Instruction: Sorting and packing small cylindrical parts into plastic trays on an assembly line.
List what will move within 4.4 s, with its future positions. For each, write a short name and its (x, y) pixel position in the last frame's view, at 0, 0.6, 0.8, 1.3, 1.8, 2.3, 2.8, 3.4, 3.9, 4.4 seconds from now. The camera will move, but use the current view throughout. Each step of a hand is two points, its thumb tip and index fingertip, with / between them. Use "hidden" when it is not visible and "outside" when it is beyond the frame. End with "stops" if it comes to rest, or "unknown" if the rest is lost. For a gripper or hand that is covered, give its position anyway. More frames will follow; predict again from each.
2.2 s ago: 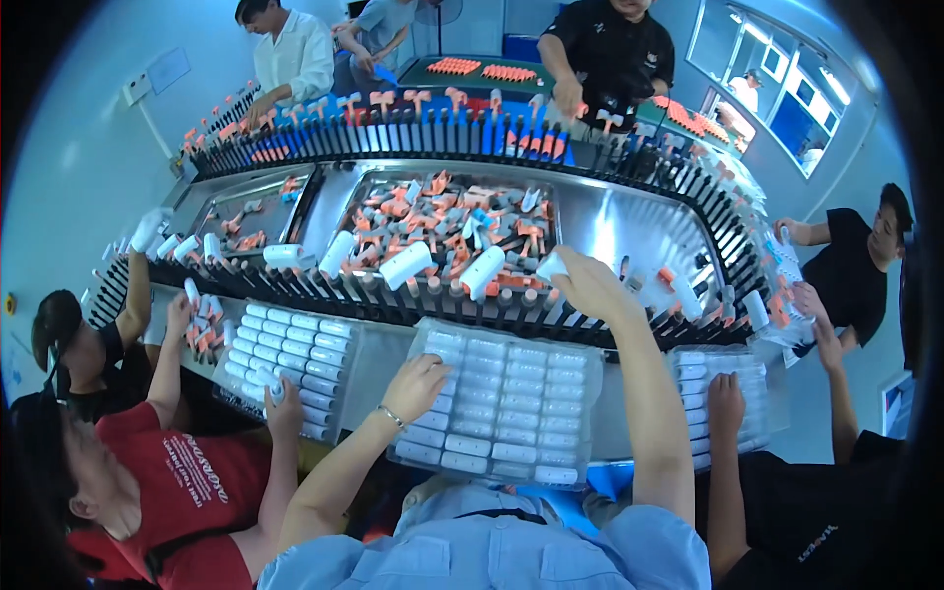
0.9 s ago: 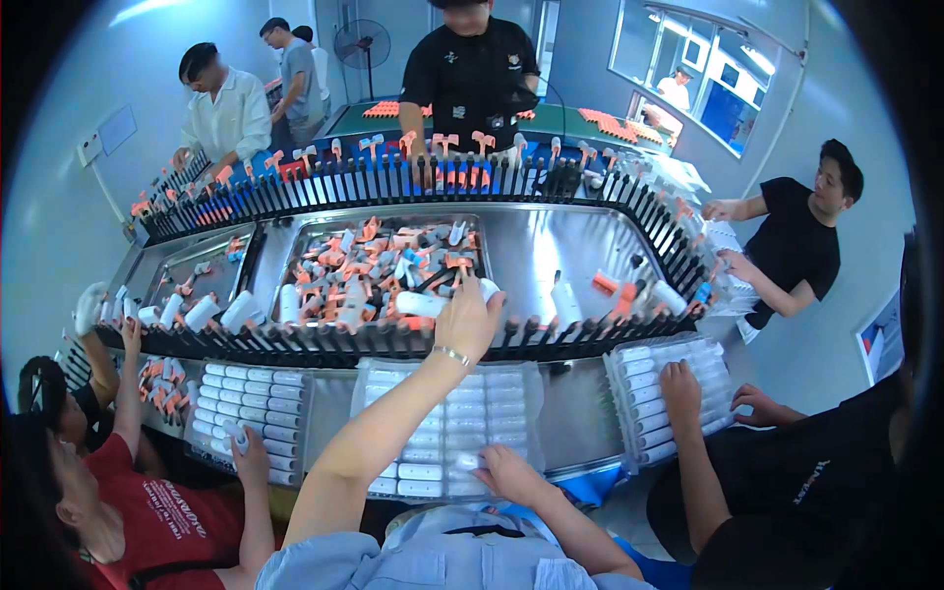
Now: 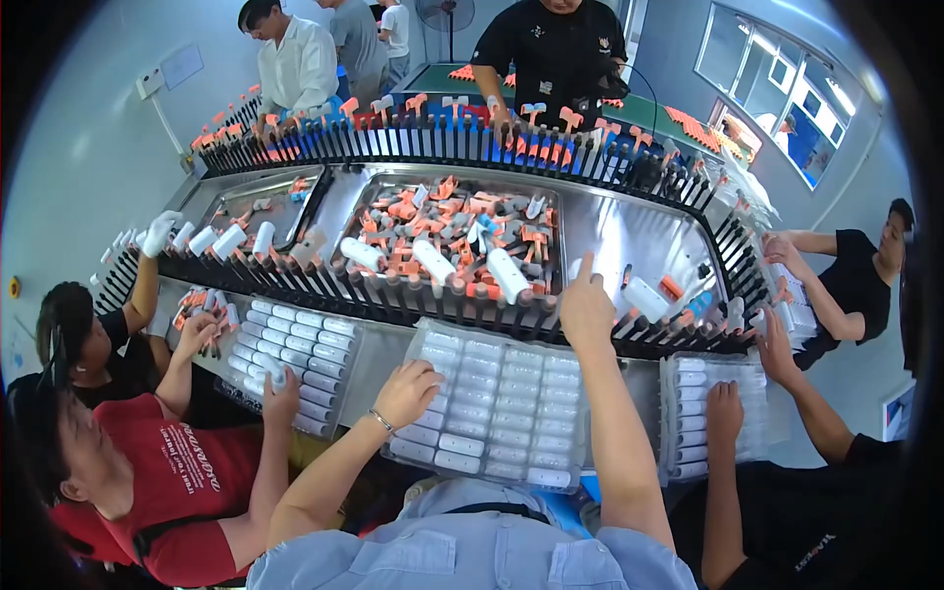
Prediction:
white plastic shell: (593, 277) (360, 260) (360, 260) (360, 260) (360, 260) (360, 260) hidden hidden hidden hidden
white plastic shell: (431, 401) (469, 362) (570, 290) (535, 262) (429, 267) (429, 267) (429, 267) hidden hidden hidden
white plastic shell: hidden hidden hidden (618, 294) (511, 281) (495, 274) (495, 274) (495, 274) hidden hidden
white plastic shell: hidden hidden hidden hidden (418, 409) (438, 394) (583, 287) (475, 277) (392, 268) hidden
white plastic shell: hidden hidden hidden hidden (452, 463) (449, 461) (533, 431) (613, 296) (540, 287) (540, 287)
left hand: (436, 388)/(440, 379) (479, 373)/(471, 351) (573, 301)/(555, 280) (539, 272)/(520, 260) (424, 414)/(427, 401) (444, 401)/(436, 383) (587, 301)/(580, 281) (477, 291)/(466, 262) (423, 448)/(426, 437) (418, 470)/(423, 454)
right hand: (562, 296)/(597, 255) (465, 451)/(474, 445) (464, 451)/(471, 440) (612, 301)/(634, 286) (498, 310)/(523, 278) (461, 471)/(468, 463) (529, 444)/(537, 420) (621, 310)/(624, 283) (511, 408)/(515, 395) (543, 485)/(551, 476)

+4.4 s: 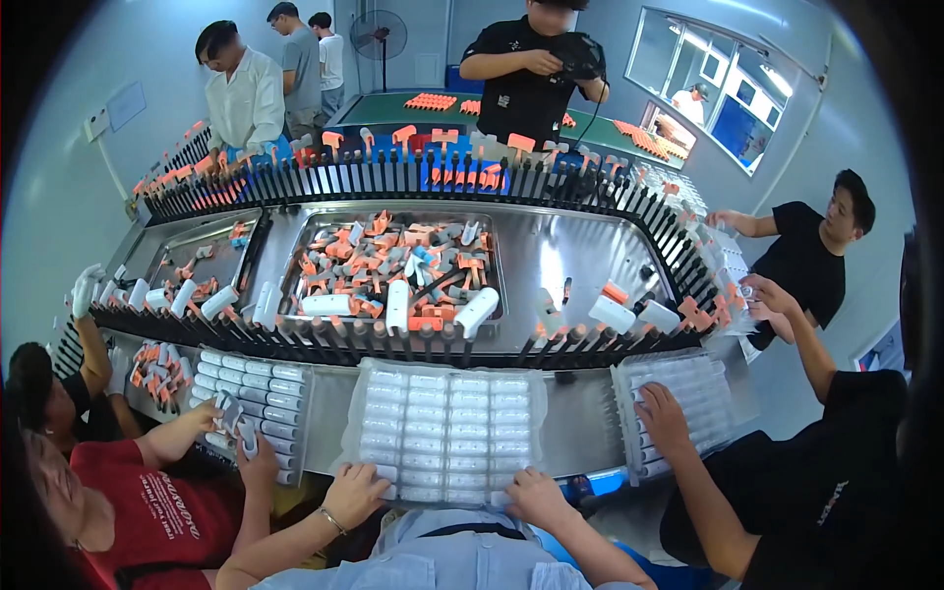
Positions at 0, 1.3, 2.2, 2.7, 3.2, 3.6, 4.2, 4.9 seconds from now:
clear plastic tray: (447, 434) (447, 434) (447, 434) (447, 434) (447, 434) (450, 428) (463, 417) (389, 524)
white plastic shell: (381, 479) (348, 466) (518, 315) (431, 288) hidden hidden hidden hidden
white plastic shell: (504, 499) hidden (494, 456) (635, 396) (615, 290) hidden hidden hidden
left hand: (383, 504)/(386, 487) (349, 461)/(339, 455) (506, 322)/(521, 302) (430, 298)/(414, 282) (382, 447)/(350, 430) (373, 465)/(342, 455) (384, 457)/(384, 463) outside
right hand: (512, 505)/(519, 495) (399, 467)/(401, 462) (490, 458)/(488, 448) (627, 397)/(635, 387) (609, 301)/(617, 289) (576, 392)/(586, 377) (571, 428)/(567, 411) (499, 470)/(484, 463)

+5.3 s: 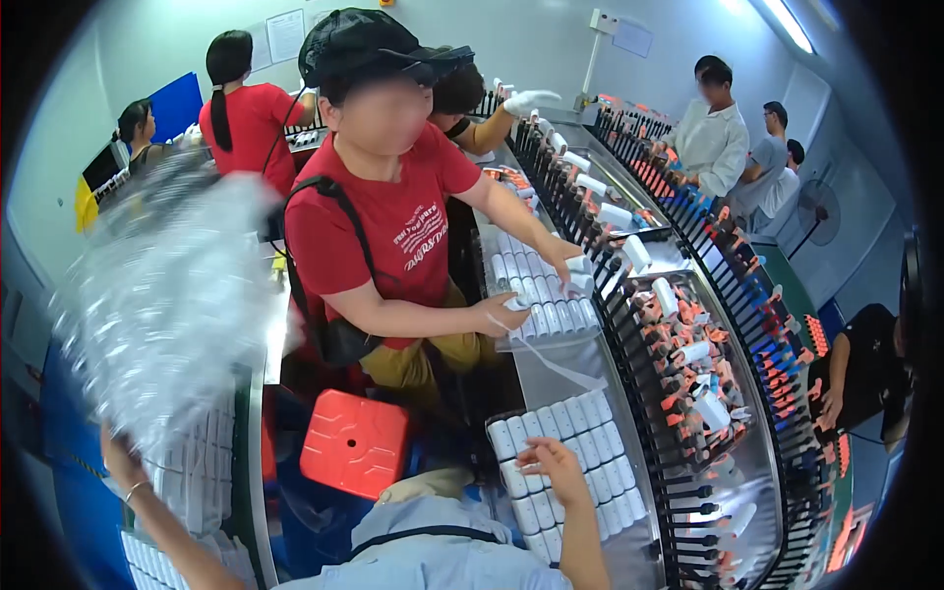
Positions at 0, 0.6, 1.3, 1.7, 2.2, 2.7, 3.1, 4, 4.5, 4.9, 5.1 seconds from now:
clear plastic tray: (170, 310) (184, 455) hidden hidden hidden hidden hidden hidden hidden hidden hidden
thin translucent plastic strip: (561, 367) (561, 367) (561, 367) (561, 367) (573, 403) (580, 418) (583, 425) (396, 403) hidden hidden hidden
white plastic shell: hidden hidden hidden (634, 463) (709, 424) (693, 342) (669, 306) (669, 306) hidden hidden hidden
white plastic shell: hidden hidden hidden hidden hidden hidden hidden (741, 506) (751, 443) (758, 437) (758, 437)
white plastic shell: hidden hidden hidden hidden hidden hidden hidden (647, 460) (647, 460) (636, 469) (621, 476)
left hand: (111, 428)/(115, 419) (109, 495)/(98, 499) (552, 363)/(547, 363) (506, 350)/(512, 354) (575, 403)/(576, 391) (604, 403)/(602, 386) (599, 394)/(590, 392) (457, 354)/(466, 347) (573, 426)/(580, 423) stops
right hand: (539, 449)/(529, 442) (601, 408)/(609, 403) (581, 404)/(591, 403) (631, 472)/(641, 468) (708, 425)/(707, 439) (683, 346)/(703, 351) (597, 417)/(606, 412) (708, 544)/(720, 547) (718, 474)/(740, 477) (633, 471)/(640, 466) (616, 469)/(623, 466)

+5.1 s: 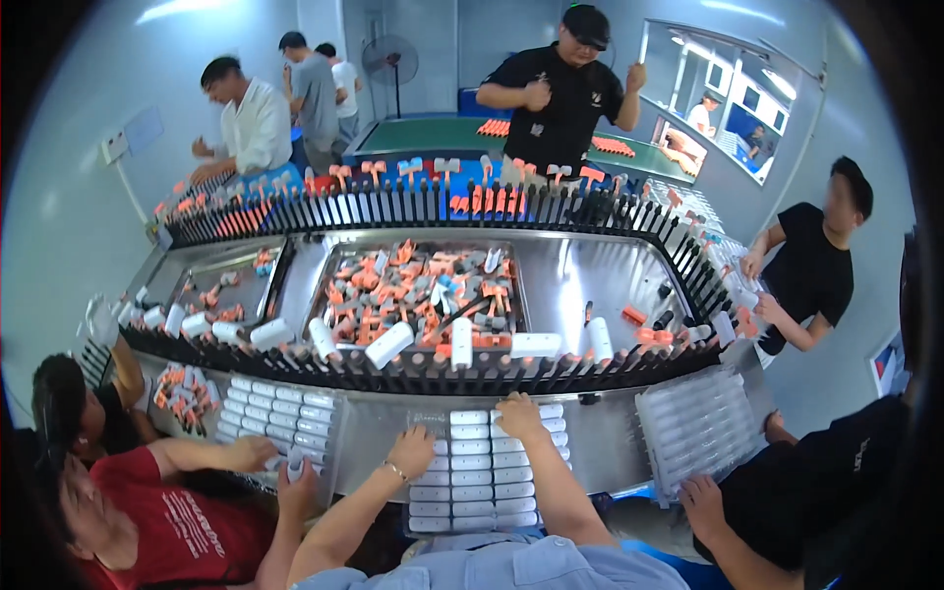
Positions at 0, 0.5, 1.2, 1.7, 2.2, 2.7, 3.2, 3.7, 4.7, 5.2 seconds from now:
white plastic shell: (431, 445) (436, 452) (439, 452) (441, 443) (519, 335) (475, 334) (387, 315) (339, 334) hidden hidden
white plastic shell: (509, 416) (580, 390) (492, 337) (492, 337) (492, 337) hidden hidden hidden hidden hidden
white plastic shell: hidden hidden hidden (540, 413) (548, 432) (539, 437) (541, 434) (607, 341) hidden hidden
white plastic shell: hidden hidden hidden hidden hidden hidden hidden hidden (484, 402) (439, 317)
white plastic shell: hidden hidden hidden hidden hidden hidden hidden hidden (539, 427) (520, 408)
left hand: (433, 454)/(431, 440) (450, 460)/(439, 446) (450, 459)/(436, 446) (450, 450)/(437, 435) (529, 346)/(518, 325) (482, 349)/(477, 322) (407, 312)/(382, 306) (412, 391)/(408, 384) (479, 405)/(477, 390) (451, 323)/(434, 306)
right hand: (499, 420)/(499, 409) (576, 384)/(582, 378) (521, 379)/(526, 365) (536, 416)/(541, 403) (555, 420)/(554, 423) (543, 427)/(542, 433) (542, 427)/(544, 429) (602, 351)/(599, 325) (533, 432)/(536, 419) (528, 413)/(536, 401)

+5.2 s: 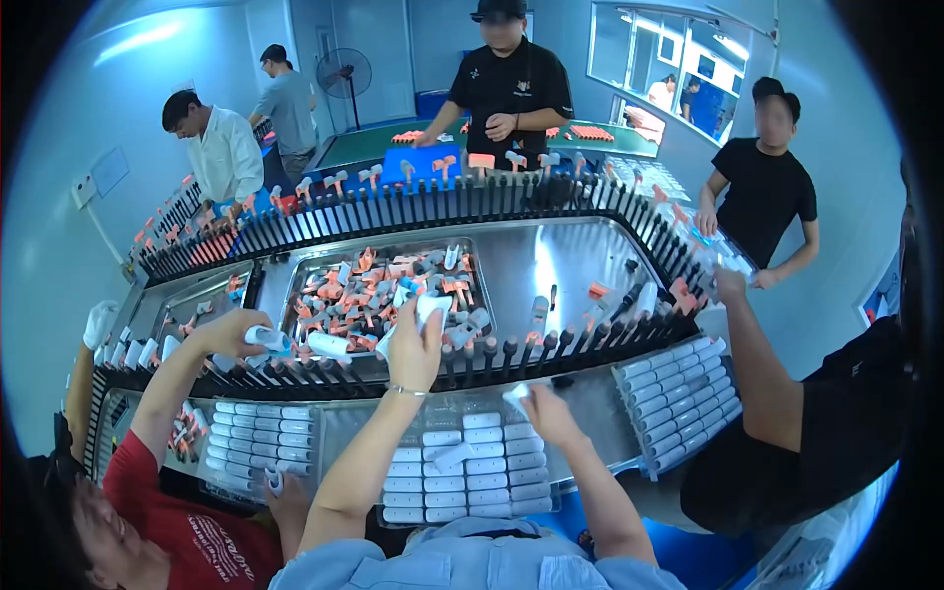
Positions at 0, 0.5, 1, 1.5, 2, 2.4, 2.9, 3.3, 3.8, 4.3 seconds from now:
white plastic shell: (431, 313) (364, 337) (294, 344) (344, 319) (327, 333) (327, 333) (327, 333) hidden hidden hidden
white plastic shell: (518, 397) (443, 305) (350, 319) hidden hidden hidden hidden hidden hidden hidden
white plastic shell: hidden hidden hidden (385, 435) (450, 403) (528, 349) (447, 326) (382, 323) (319, 336) (319, 336)
white plastic shell: hidden hidden hidden hidden hidden (394, 433) (398, 432) (403, 439) (367, 338) (328, 334)
white plastic shell: hidden hidden hidden hidden hidden hidden hidden (468, 432) (473, 432) (462, 390)
left hand: (443, 318)/(423, 302) (364, 337)/(351, 326) (291, 340)/(287, 329) (348, 325)/(335, 317) (341, 415)/(336, 401) (398, 455)/(398, 443) (400, 453)/(400, 442) (400, 450)/(400, 436) (376, 351)/(365, 326) (336, 347)/(321, 329)
right hand: (527, 400)/(533, 387) (437, 312)/(452, 315) (343, 332)/(357, 317) (397, 445)/(395, 428) (444, 409)/(464, 391) (543, 359)/(549, 332) (470, 342)/(455, 316) (390, 339)/(391, 313) (479, 435)/(479, 425) (475, 401)/(484, 386)

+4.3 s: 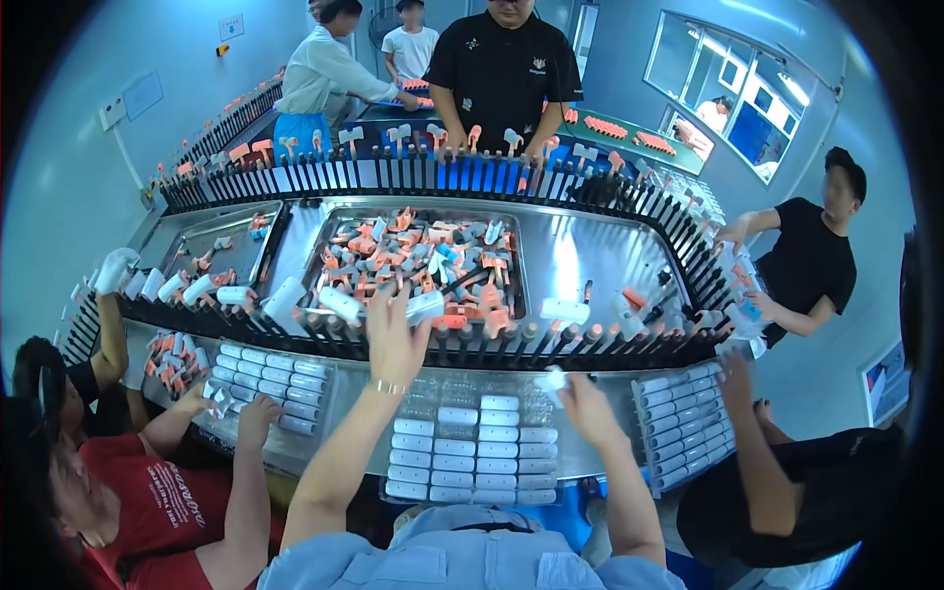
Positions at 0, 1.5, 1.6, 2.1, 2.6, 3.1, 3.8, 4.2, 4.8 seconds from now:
white plastic shell: hidden (464, 305) (461, 298) (373, 313) (307, 289) (245, 295) hidden hidden hidden
white plastic shell: hidden (542, 436) (541, 435) (540, 427) (524, 298) (439, 312) (439, 312) hidden hidden
white plastic shell: hidden hidden hidden hidden (413, 417) (419, 427) (407, 289) (341, 294) (341, 294)
white plastic shell: hidden (501, 402) (501, 402) (501, 402) (501, 402) (494, 395) (515, 388) (575, 320) (534, 316)
left hand: (428, 323)/(416, 300) (463, 320)/(476, 290) (461, 312)/(469, 283) (382, 315)/(382, 288) (322, 288)/(304, 272) (416, 430)/(419, 417) (420, 298)/(395, 284) (386, 369)/(384, 352) (426, 443)/(425, 428)
right hand: (563, 395)/(571, 380) (550, 431)/(547, 426) (551, 439)/(550, 430) (552, 436)/(558, 421) (522, 306)/(538, 285) (481, 387)/(483, 375) (524, 390)/(527, 378) (571, 314)/(591, 303) (476, 359)/(487, 331)

